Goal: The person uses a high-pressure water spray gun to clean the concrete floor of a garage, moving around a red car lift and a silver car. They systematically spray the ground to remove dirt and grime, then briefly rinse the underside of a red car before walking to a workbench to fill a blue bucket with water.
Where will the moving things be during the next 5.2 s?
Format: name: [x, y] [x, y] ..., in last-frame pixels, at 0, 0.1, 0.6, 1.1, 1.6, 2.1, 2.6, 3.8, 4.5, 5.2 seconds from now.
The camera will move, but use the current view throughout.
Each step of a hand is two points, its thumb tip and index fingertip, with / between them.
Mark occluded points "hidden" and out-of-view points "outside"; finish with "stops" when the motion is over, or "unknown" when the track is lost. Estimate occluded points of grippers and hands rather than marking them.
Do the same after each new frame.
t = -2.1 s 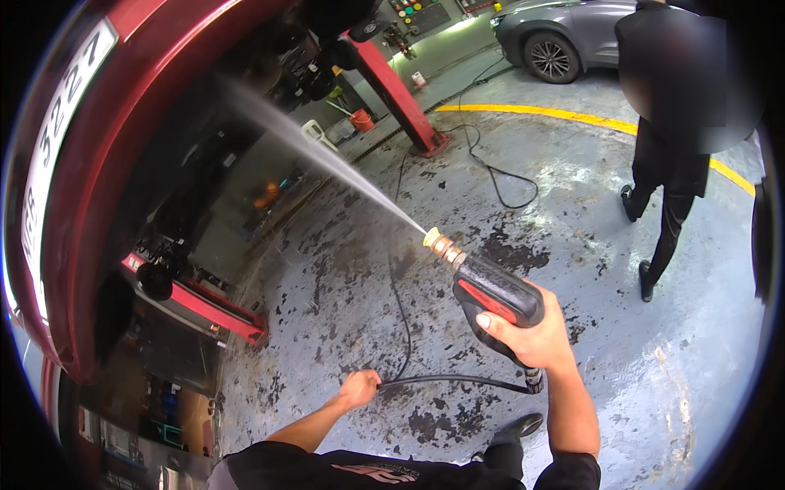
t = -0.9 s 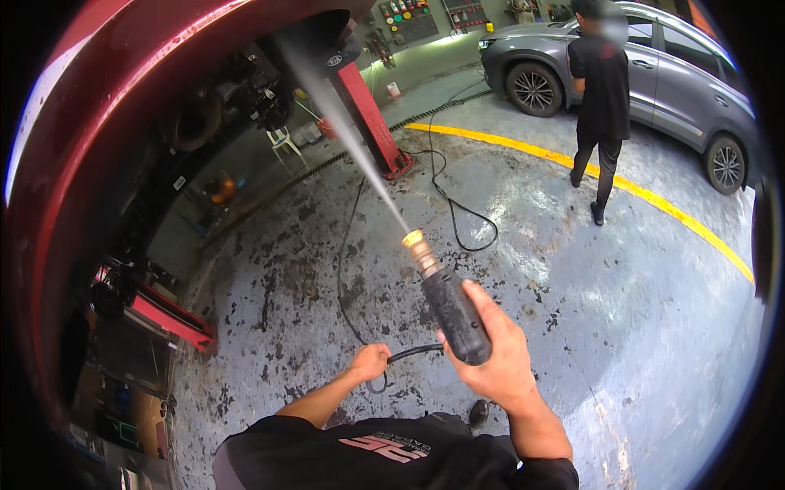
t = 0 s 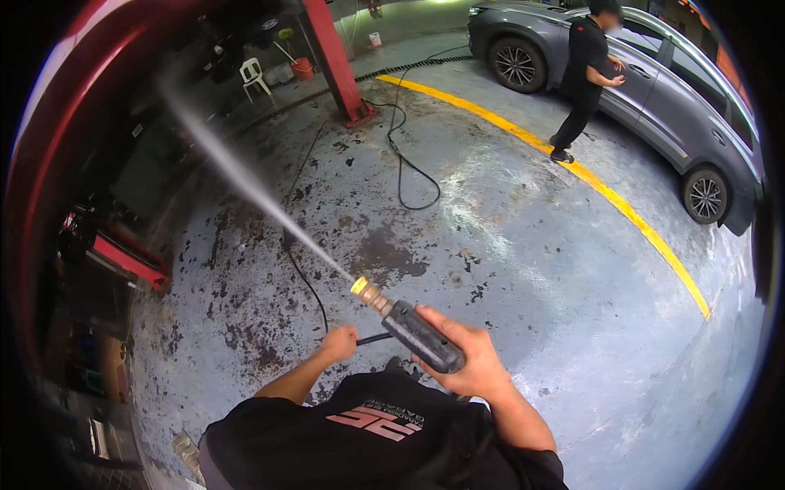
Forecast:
black and red spray gun: [415, 333] [436, 334] [475, 235] [498, 135] [450, 60] [383, 40] [333, 45] [307, 30] [309, 57] [279, 58]
black pressure hose: [365, 341] [379, 346] [418, 313] [435, 255] [422, 210] [375, 168] [383, 149] [332, 118] [329, 115] [280, 110]
left hand: [352, 336]/[355, 338] [366, 340]/[369, 343] [407, 309]/[408, 314] [423, 263]/[422, 268] [424, 220]/[424, 228] [373, 171]/[375, 175] [391, 145]/[394, 146] [340, 118]/[339, 123] [336, 113]/[336, 118] [290, 111]/[288, 115]
right hand: [421, 359]/[422, 306] [438, 359]/[442, 307] [487, 257]/[475, 220] [501, 139]/[495, 135] [457, 52]/[452, 57] [386, 39]/[380, 42] [340, 45]/[331, 46] [307, 32]/[304, 33] [308, 58]/[305, 57] [276, 59]/[276, 60]

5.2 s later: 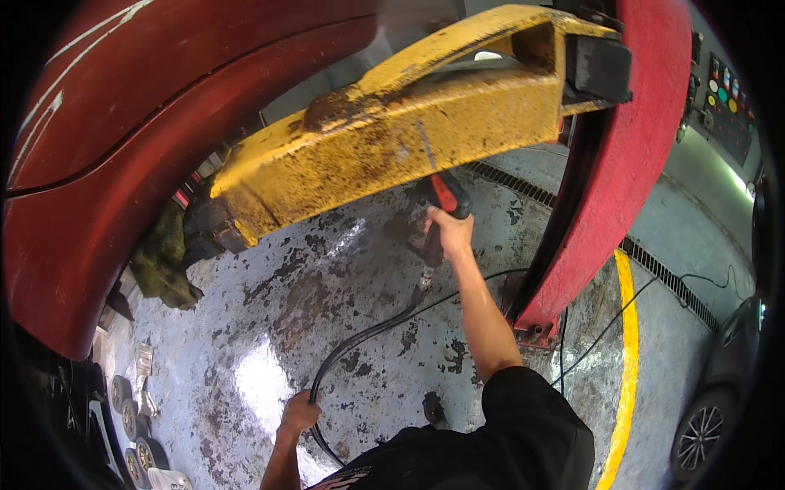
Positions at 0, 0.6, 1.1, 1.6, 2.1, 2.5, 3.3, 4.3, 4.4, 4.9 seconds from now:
black and red spray gun: [442, 208] hidden hidden [455, 83] [458, 74] [473, 147] [487, 329] [502, 224] [509, 206] [562, 180]
black pressure hose: [334, 355] [328, 327] [337, 304] [353, 303] [355, 300] [354, 299] [327, 403] [380, 307] [388, 288] [455, 168]
left hand: [318, 407]/[317, 400] [324, 379]/[320, 350] [337, 343]/[336, 313] [352, 320]/[348, 294] [354, 313]/[349, 284] [346, 312]/[350, 284] [308, 416]/[306, 421] [361, 314]/[361, 314] [370, 289]/[370, 289] [439, 161]/[440, 160]
right hand: [430, 208]/[433, 206] [453, 147]/[455, 147] [459, 117]/[462, 117] [454, 107]/[457, 107] [452, 110]/[456, 108] [459, 111]/[463, 108] [481, 331]/[487, 328] [498, 226]/[502, 224] [510, 206]/[511, 209] [565, 178]/[568, 188]

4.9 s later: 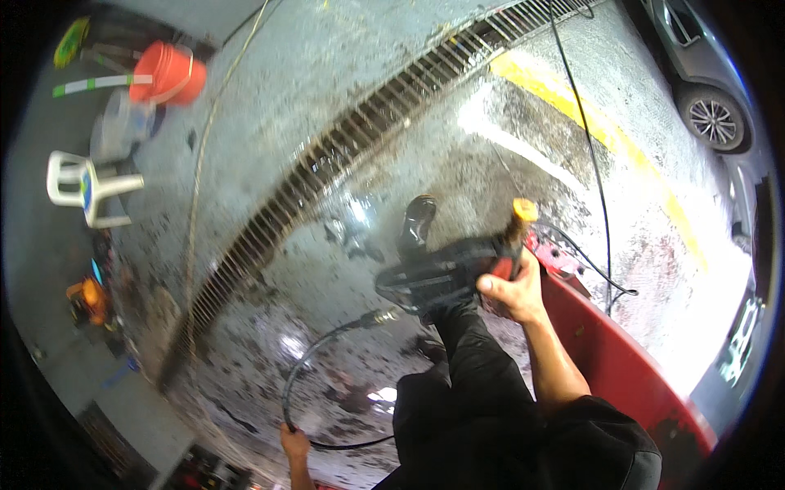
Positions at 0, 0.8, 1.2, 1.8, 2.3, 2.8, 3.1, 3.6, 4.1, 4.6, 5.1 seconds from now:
black pressure hose: [290, 386] outside hidden hidden hidden hidden hidden hidden hidden hidden hidden
left hand: [296, 429]/[295, 428] outside unknown

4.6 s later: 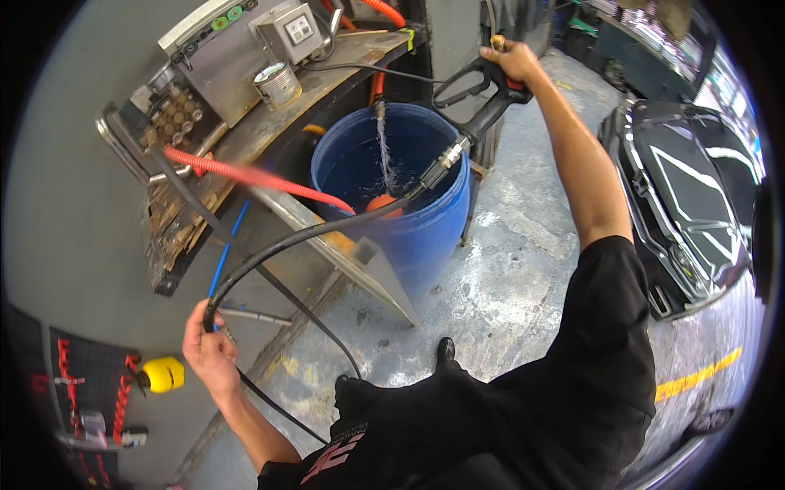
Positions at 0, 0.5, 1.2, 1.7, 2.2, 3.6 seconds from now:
black and red spray gun: [482, 93] [495, 177] [412, 286] stops
black pressure hose: [245, 266] [280, 286] [297, 278] [310, 318] stops
left hand: [214, 332]/[206, 299] [254, 356]/[245, 331] [285, 336]/[275, 310] [269, 336]/[262, 323] [202, 332]/[197, 320] [221, 85]/[214, 85]
right hand: [478, 52]/[498, 52] [493, 162]/[499, 174] [350, 59]/[346, 35] [325, 50]/[311, 19] [480, 135]/[481, 113] [546, 62]/[532, 33]

